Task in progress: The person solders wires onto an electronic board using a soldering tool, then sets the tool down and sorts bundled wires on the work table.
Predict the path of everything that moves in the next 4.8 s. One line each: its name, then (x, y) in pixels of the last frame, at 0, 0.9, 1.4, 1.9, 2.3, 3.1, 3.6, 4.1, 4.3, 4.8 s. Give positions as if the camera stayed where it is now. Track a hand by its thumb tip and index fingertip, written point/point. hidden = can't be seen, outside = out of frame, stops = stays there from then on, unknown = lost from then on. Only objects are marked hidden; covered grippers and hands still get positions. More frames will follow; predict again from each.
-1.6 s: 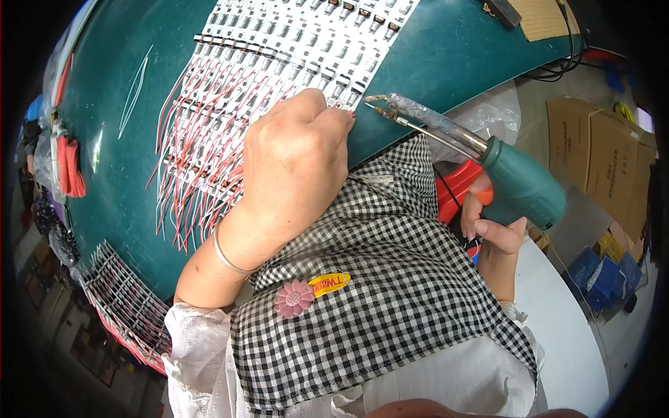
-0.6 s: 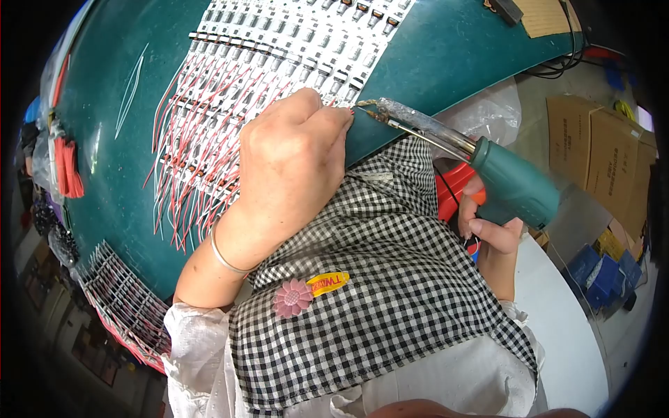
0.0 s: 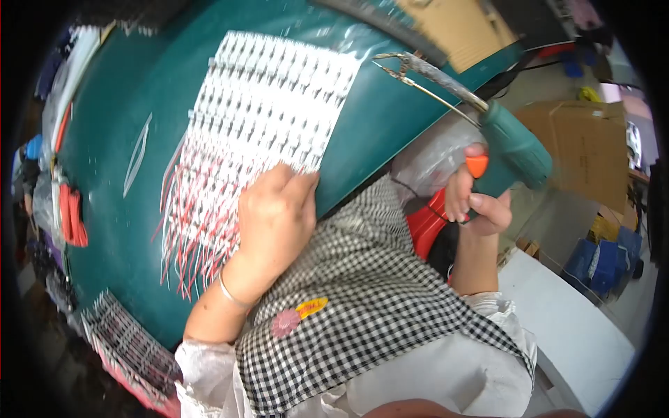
green soldering gun: (504, 136) (496, 98) (497, 135) (501, 135) (508, 135) (389, 126) (386, 136) (370, 135) (380, 127) (389, 125)
white circuit board panel: (261, 136) (261, 136) (261, 136) (261, 136) (264, 160) (262, 172) stops
few loose red wires: hidden (175, 256) (318, 185) (315, 193) (312, 200) (228, 111) (243, 117) (241, 115) (239, 115) (236, 117)
left hand: (312, 181)/(310, 182) (174, 259)/(168, 250) (311, 184)/(311, 182) (310, 198)/(316, 189) (303, 202)/(313, 190) (223, 114)/(227, 108) (239, 122)/(241, 116) (238, 120)/(239, 116) (237, 121)/(238, 117) (230, 118)/(231, 113)
right hand: (477, 199)/(466, 141) (469, 145)/(459, 96) (464, 191)/(463, 135) (467, 191)/(468, 139) (470, 193)/(472, 133) (373, 193)/(360, 136) (372, 198)/(360, 154) (361, 196)/(354, 179) (364, 196)/(360, 147) (370, 194)/(364, 136)

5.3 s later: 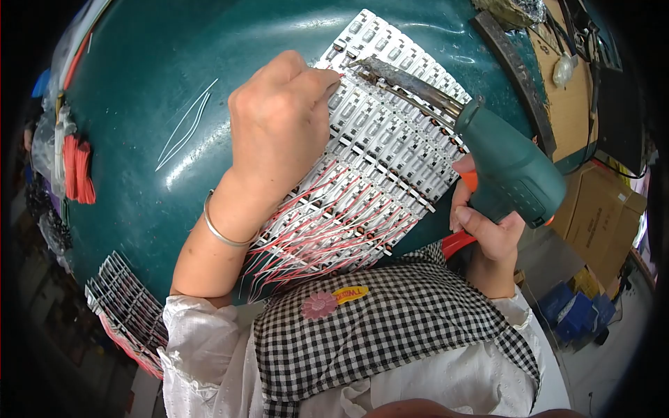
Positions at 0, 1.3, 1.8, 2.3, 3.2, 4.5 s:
green soldering gun: (495, 148) (504, 143) (508, 151) (496, 155) (519, 145) (624, 144)
few loose white wires: (187, 125) (187, 125) (187, 125) (187, 125) (187, 125) (198, 104)
left hand: (318, 86)/(331, 82) (325, 82)/(332, 78) (326, 80)/(332, 76) (331, 79)/(339, 77) (332, 79)/(337, 76) (204, 104)/(205, 98)
right hand: (456, 215)/(462, 158) (463, 203)/(472, 145) (468, 211)/(476, 156) (456, 218)/(464, 167) (478, 204)/(486, 147) (572, 188)/(584, 119)

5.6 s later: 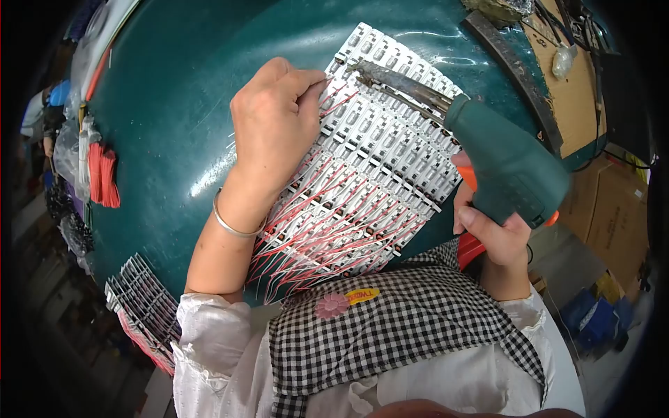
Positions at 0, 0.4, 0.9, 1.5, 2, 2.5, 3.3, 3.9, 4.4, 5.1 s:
green soldering gun: (491, 146) (466, 133) (465, 141) (502, 144) (481, 145) (469, 145) (497, 153) (484, 154) (499, 147) (641, 152)
few loose white wires: (287, 110) (285, 110) (289, 115) (278, 107) (296, 116) (297, 115) (303, 119) (304, 118) (305, 121) (293, 121)
left hand: (315, 81)/(321, 72) (315, 83)/(320, 73) (320, 86)/(327, 77) (312, 74)/(318, 69) (326, 88)/(333, 81) (328, 86)/(333, 81) (336, 89)/(343, 86) (335, 91)/(340, 85) stops
right hand: (463, 207)/(460, 194) (443, 196)/(442, 183) (443, 200)/(444, 177) (467, 208)/(472, 150) (452, 206)/(453, 195) (450, 207)/(451, 173) (467, 214)/(470, 174) (454, 209)/(454, 204) (462, 211)/(468, 155) (601, 180)/(606, 119)

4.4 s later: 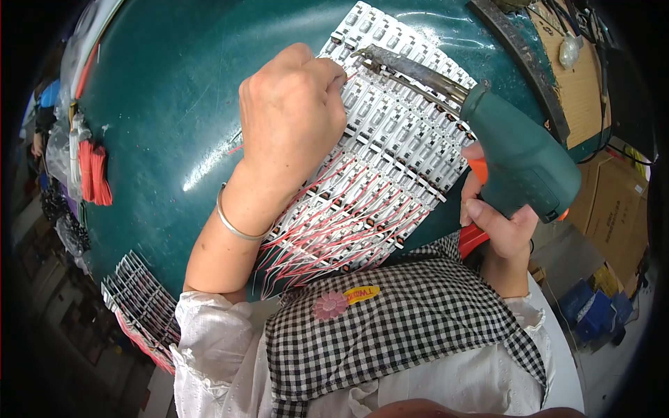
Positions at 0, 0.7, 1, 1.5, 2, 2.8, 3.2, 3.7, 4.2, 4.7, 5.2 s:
green soldering gun: (506, 136) hidden (609, 97) (558, 135) (547, 116) (540, 126) (538, 130) (596, 187) (526, 224) (594, 148) (620, 256)
few loose white wires: (299, 109) (286, 110) (273, 104) stops
bundle of white wires: (75, 162) (75, 162) (75, 162) (75, 162) (75, 162) (87, 147) (79, 160) (46, 175) (407, 168) (431, 174) (166, 58)
bundle of red wires: (99, 175) (99, 175) (99, 175) (94, 172) (96, 176) (97, 193) stops
pair of red wire bundles: (88, 171) (88, 171) (88, 171) (85, 166) (86, 168) (94, 187) stops
left hand: (330, 76)/(335, 71) (331, 76)/(336, 75) (246, 170)/(252, 165) (95, 172)/(66, 177) (105, 177)/(79, 176) (91, 163)/(85, 157) (84, 168)/(77, 168) (35, 182)/(48, 167) (421, 295)/(444, 210) (406, 286)/(440, 177) (162, 102)/(151, 49)
right hand: (468, 203)/(473, 143) (610, 172)/(613, 111) (564, 114)/(572, 79) (513, 141)/(530, 126) (511, 131)/(510, 133) (504, 140)/(510, 138) (510, 150)/(529, 141) (546, 182)/(559, 181) (442, 252)/(551, 233) (526, 167)/(592, 160) (559, 246)/(606, 228)

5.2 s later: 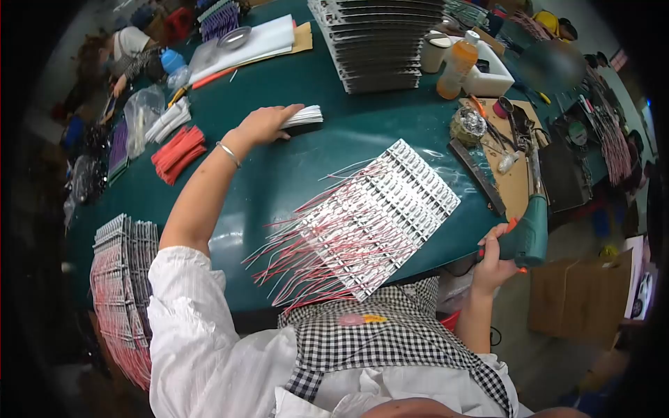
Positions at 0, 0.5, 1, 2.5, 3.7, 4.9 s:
green soldering gun: (533, 224) (521, 215) (511, 214) (529, 208) (536, 308) (542, 288)
bundle of white wires: (296, 117) (289, 133) stops
bundle of red wires: (181, 156) (181, 156) (180, 146) (399, 255) (225, 177) (226, 181)
left hand: (287, 137)/(301, 106) (280, 146)/(271, 108) (189, 158)/(176, 146) (379, 285)/(419, 238) (235, 183)/(224, 156) (243, 181)/(229, 154)
right hand: (492, 234)/(516, 213) (478, 227)/(501, 204) (473, 226)/(496, 206) (507, 220)/(518, 215) (520, 300)/(525, 304) (526, 287)/(532, 291)

